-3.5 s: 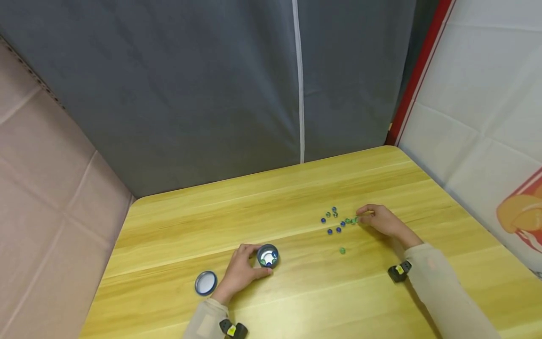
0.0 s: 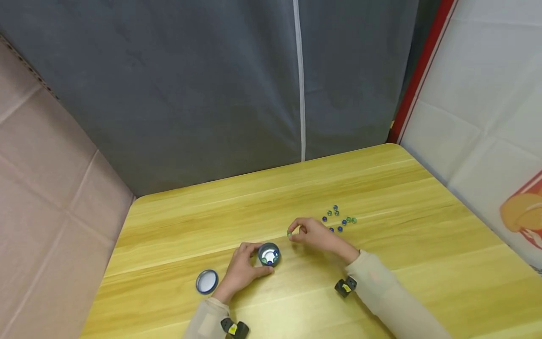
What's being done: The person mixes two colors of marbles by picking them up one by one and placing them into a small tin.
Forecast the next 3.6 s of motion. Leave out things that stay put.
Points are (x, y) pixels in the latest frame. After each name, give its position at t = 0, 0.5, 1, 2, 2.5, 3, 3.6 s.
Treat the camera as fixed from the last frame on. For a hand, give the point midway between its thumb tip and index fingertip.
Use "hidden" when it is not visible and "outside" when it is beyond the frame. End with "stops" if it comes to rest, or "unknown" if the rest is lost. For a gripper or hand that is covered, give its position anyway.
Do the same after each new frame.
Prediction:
green glass marble: (290, 235) (278, 247) (276, 251) hidden hidden hidden hidden
right hand: (289, 238) (275, 250) (274, 255) (277, 254) (290, 247) (306, 243) (328, 243)

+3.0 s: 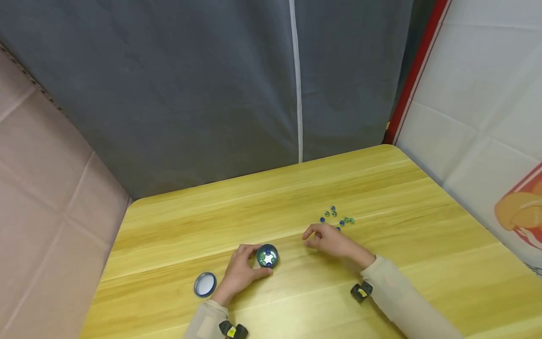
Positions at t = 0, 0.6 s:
right hand: (304, 244) (326, 244)

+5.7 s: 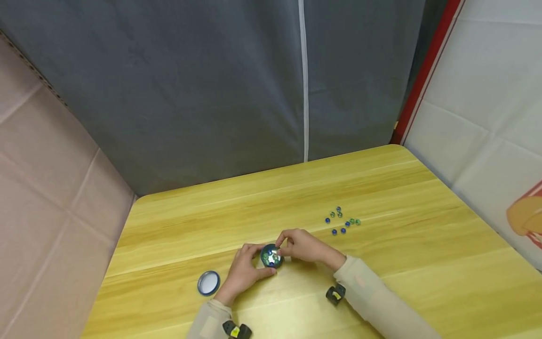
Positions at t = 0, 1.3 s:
right hand: (277, 254) (319, 227)

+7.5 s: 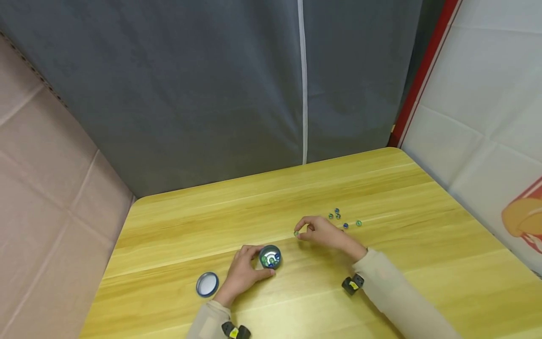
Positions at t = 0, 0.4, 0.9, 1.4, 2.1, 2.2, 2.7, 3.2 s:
green glass marble: (296, 234) (284, 243) (278, 249) (276, 251) hidden hidden hidden hidden
right hand: (296, 237) (283, 246) (277, 253) (275, 254) (280, 250) (282, 248) (298, 238) (310, 232)

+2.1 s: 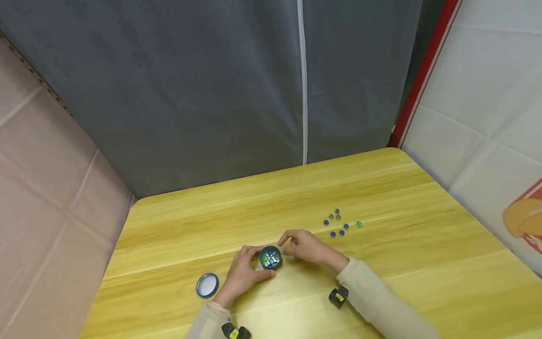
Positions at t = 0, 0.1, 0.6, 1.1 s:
right hand: (280, 252) (283, 249) (298, 240) (311, 233)

